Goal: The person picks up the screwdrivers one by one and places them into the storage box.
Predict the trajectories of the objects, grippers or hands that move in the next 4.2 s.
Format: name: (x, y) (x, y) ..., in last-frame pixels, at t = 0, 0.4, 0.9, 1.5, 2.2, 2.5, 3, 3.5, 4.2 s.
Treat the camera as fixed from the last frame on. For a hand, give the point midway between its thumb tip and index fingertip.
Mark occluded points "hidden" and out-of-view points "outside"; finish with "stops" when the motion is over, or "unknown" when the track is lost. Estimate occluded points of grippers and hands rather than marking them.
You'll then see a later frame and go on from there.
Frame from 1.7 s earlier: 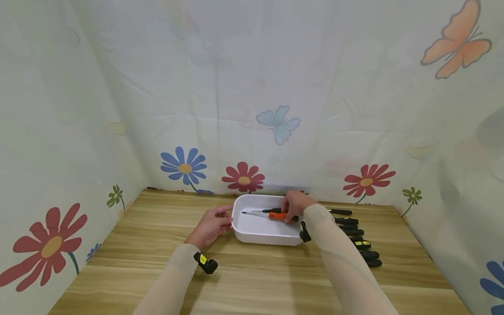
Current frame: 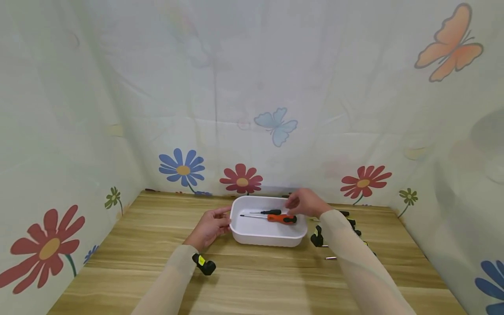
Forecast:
right hand: (281, 210) (286, 213) (294, 215) (313, 219) (334, 229) (340, 236) (353, 246) (360, 252) (363, 256)

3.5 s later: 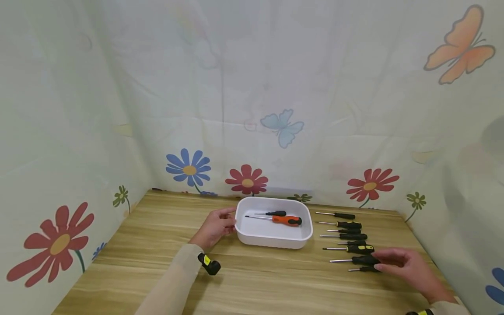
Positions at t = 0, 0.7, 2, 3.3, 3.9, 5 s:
small black screwdriver: (367, 270) (365, 267) (364, 265) (363, 264) (365, 262) (359, 244)
right hand: (366, 255) (369, 260) (367, 263) (364, 268) (368, 266) (359, 245)

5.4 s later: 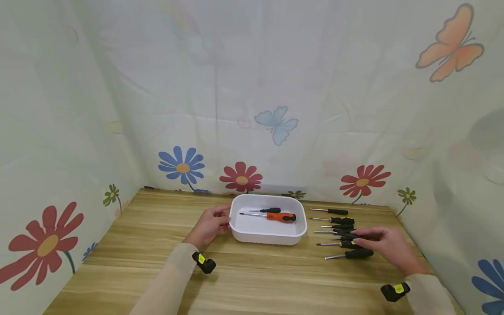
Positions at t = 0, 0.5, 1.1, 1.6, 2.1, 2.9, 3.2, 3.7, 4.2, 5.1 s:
small black screwdriver: (350, 235) (338, 227) (322, 219) (310, 215) (300, 213) (287, 212) (283, 211) (277, 212) (274, 214) (272, 218)
right hand: (345, 234) (337, 226) (322, 220) (310, 215) (300, 212) (286, 211) (282, 210) (278, 210) (275, 209) (273, 216)

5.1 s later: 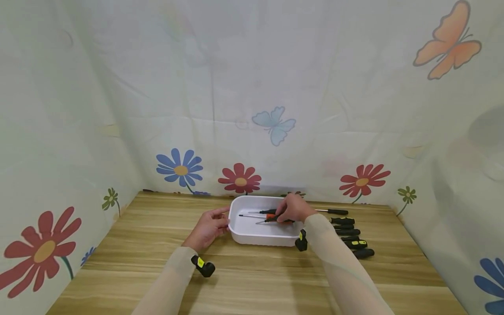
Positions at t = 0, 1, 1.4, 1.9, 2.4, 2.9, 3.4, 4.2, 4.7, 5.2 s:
right hand: (272, 217) (273, 221) (273, 220) (274, 221) (274, 222) (276, 221) (280, 220) (286, 214) (293, 212) (302, 211)

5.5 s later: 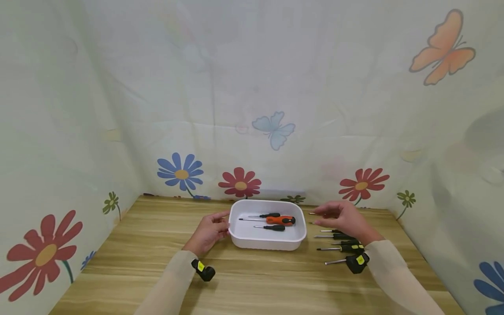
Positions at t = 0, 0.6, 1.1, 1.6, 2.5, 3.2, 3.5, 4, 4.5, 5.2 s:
right hand: (308, 216) (325, 223) (337, 232) (348, 239) (357, 248) (354, 252) (353, 252) (352, 255) (351, 258) (353, 259)

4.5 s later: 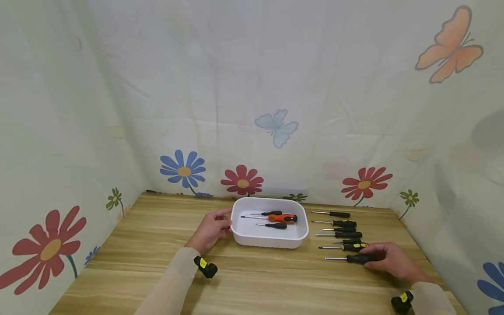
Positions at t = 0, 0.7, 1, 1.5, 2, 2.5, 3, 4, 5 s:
large black screwdriver: (350, 258) (352, 260) (350, 258) (348, 252) (345, 244) (340, 234) (333, 225) (308, 215) (285, 216)
right hand: (353, 256) (355, 258) (355, 257) (352, 250) (348, 242) (343, 233) (338, 224) (312, 215) (289, 213)

